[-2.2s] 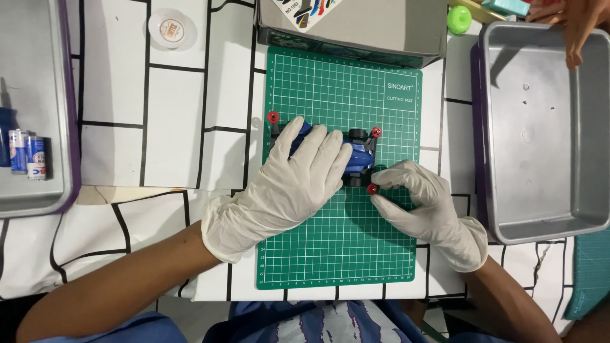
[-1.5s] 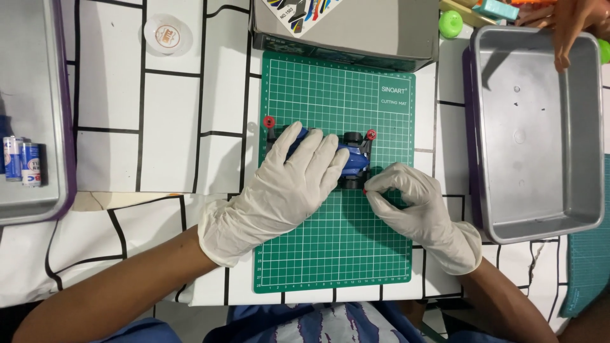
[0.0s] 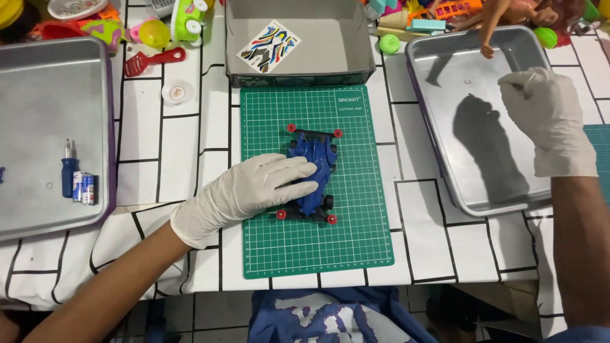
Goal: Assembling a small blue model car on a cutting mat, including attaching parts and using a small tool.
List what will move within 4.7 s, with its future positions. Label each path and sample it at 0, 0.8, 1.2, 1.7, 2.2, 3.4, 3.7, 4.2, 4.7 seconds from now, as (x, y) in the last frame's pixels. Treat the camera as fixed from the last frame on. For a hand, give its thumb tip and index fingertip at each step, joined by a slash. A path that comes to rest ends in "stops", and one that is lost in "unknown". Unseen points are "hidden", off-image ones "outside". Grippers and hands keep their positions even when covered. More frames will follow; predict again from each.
blue model car: (311, 174) (294, 188) stops
left hand: (289, 175)/(315, 184) (307, 191)/(319, 164) (309, 191)/(313, 160) stops
right hand: (514, 90)/(513, 99) (356, 155)/(351, 152) (354, 160)/(348, 154) (355, 159)/(345, 147) (353, 160)/(346, 158) (343, 167)/(343, 165) (346, 166)/(344, 165) (348, 167)/(347, 168) (351, 171)/(350, 160)

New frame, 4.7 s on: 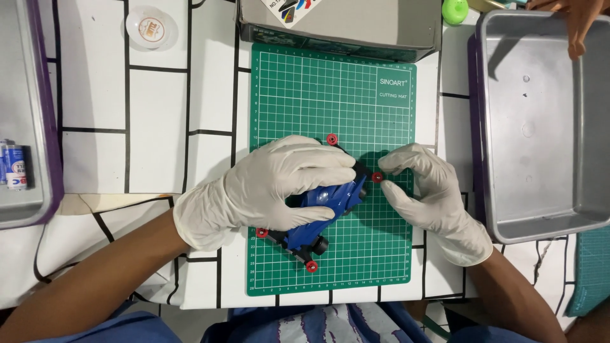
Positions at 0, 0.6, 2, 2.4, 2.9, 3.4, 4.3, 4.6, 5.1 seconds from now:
blue model car: (319, 204) (318, 205) (317, 211) (328, 223) (328, 211) (317, 177) (316, 181) stops
tiny dark screw: (525, 94) (525, 94) (525, 94) (525, 94) hidden hidden (378, 172) stops
left hand: (336, 213)/(352, 179) (336, 215)/(352, 178) (334, 218)/(351, 181) (341, 223)/(360, 186) (349, 226)/(307, 159) (316, 209)/(337, 137) (348, 221)/(344, 177) (347, 210)/(341, 178) (349, 209)/(343, 178)
right hand: (383, 182)/(385, 170) (386, 171)/(376, 169) (382, 175)/(374, 170) (442, 168)/(451, 147) (527, 98)/(519, 89) (546, 106)/(550, 96) (385, 174)/(399, 128) (384, 175)/(401, 128) (385, 178)/(400, 135)

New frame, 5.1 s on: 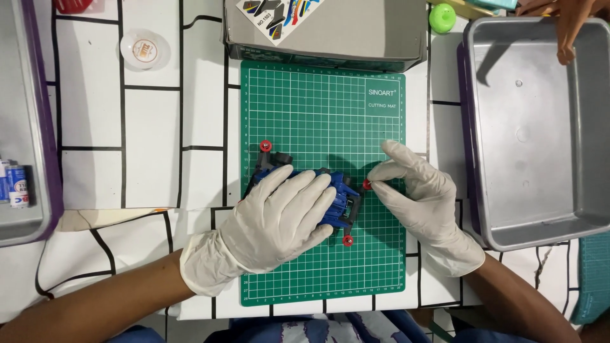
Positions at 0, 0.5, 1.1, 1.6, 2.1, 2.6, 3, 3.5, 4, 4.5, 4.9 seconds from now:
blue model car: (306, 194) (306, 195) (306, 195) (306, 195) (306, 195) (307, 194) (309, 196) (321, 191) (324, 182) stops
left hand: (339, 220)/(332, 190) (337, 221)/(332, 191) (337, 222)/(332, 191) (338, 224)/(332, 192) (337, 221)/(331, 192) (336, 224)/(333, 192) (333, 227)/(335, 191) (334, 226)/(345, 196) (305, 218)/(312, 198) (36, 154)/(20, 156) outside
right hand: (375, 189)/(387, 146) (371, 186)/(379, 158) (372, 182)/(373, 164) (375, 178)/(369, 171) (377, 181)/(362, 173) (374, 183)/(363, 166) (373, 187)/(367, 165) (359, 215)/(372, 171) (339, 219)/(343, 184) (377, 211)/(396, 161) (388, 205)/(393, 167)

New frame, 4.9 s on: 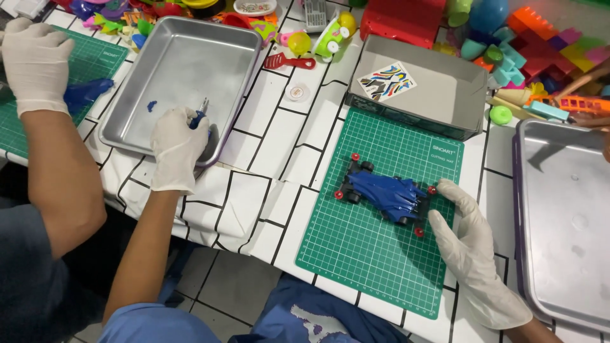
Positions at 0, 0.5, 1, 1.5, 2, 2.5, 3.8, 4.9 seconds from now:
small blue screwdriver: (198, 116) (200, 114) (190, 114) (186, 115) (271, 116) (454, 187) (478, 177) (455, 188)
left hand: (203, 120)/(196, 120) (200, 123)/(199, 125) (196, 120)/(189, 119) (189, 120)/(185, 117) (281, 111)/(274, 109) (457, 186)/(445, 181) (411, 228)/(423, 189) (405, 221)/(413, 197)
right hand: (433, 214)/(442, 189) (435, 211)/(443, 188) (439, 213)/(449, 187) (442, 208)/(451, 185) (456, 205)/(467, 182) (445, 187)/(466, 176) (459, 189)/(516, 161) (443, 202)/(483, 170)

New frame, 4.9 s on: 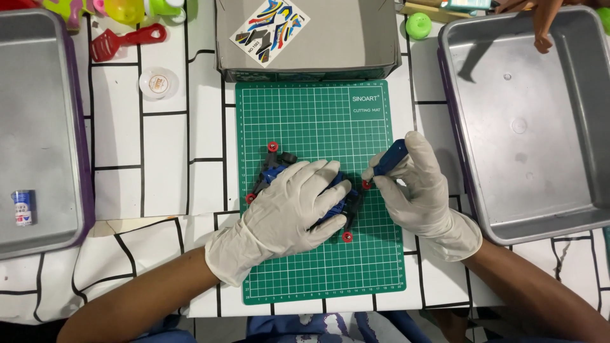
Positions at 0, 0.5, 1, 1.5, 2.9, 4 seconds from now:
small blue screwdriver: (389, 159) (395, 157) (390, 159) (393, 155) (393, 164) (422, 161)
left hand: (346, 218)/(347, 185) (347, 217)/(347, 186) (346, 217)/(347, 185) (346, 216)/(347, 185) (345, 219)/(345, 187) (334, 221)/(348, 174)
right hand: (381, 175)/(412, 136) (382, 175)/(417, 135) (379, 176)/(412, 134) (380, 174)/(414, 132) (383, 174)/(411, 143) (414, 166)/(453, 136)

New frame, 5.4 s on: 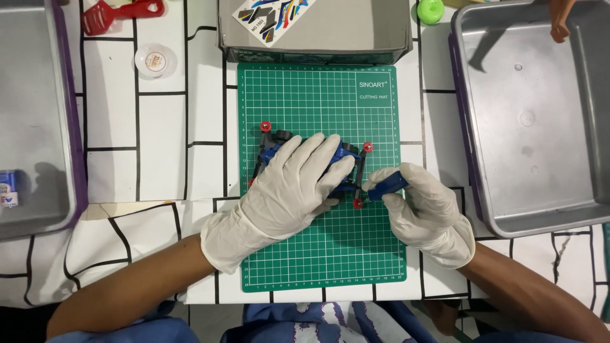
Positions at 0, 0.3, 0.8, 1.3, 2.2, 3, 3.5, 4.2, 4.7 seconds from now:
blue model car: (312, 168) (311, 169) (311, 168) (336, 175) (321, 209) (323, 206) (322, 204) (314, 215) (311, 211)
small blue screwdriver: (386, 187) (389, 194) (417, 169) (439, 141) (391, 128) (385, 135) (379, 134) (387, 131) (333, 143)
left hand: (334, 199)/(349, 159) (335, 201)/(348, 161) (335, 200)/(353, 159) (316, 203)/(352, 195) (319, 233)/(348, 204) (321, 229)/(343, 197) (319, 228)/(342, 196) (305, 233)/(315, 192) (307, 268)/(315, 197)
right hand: (387, 194)/(406, 168) (383, 200)/(406, 178) (407, 173)/(442, 138) (442, 141)/(475, 111) (393, 130)/(421, 92) (387, 143)/(406, 114) (380, 143)/(397, 115) (377, 140)/(414, 109) (338, 151)/(352, 114)

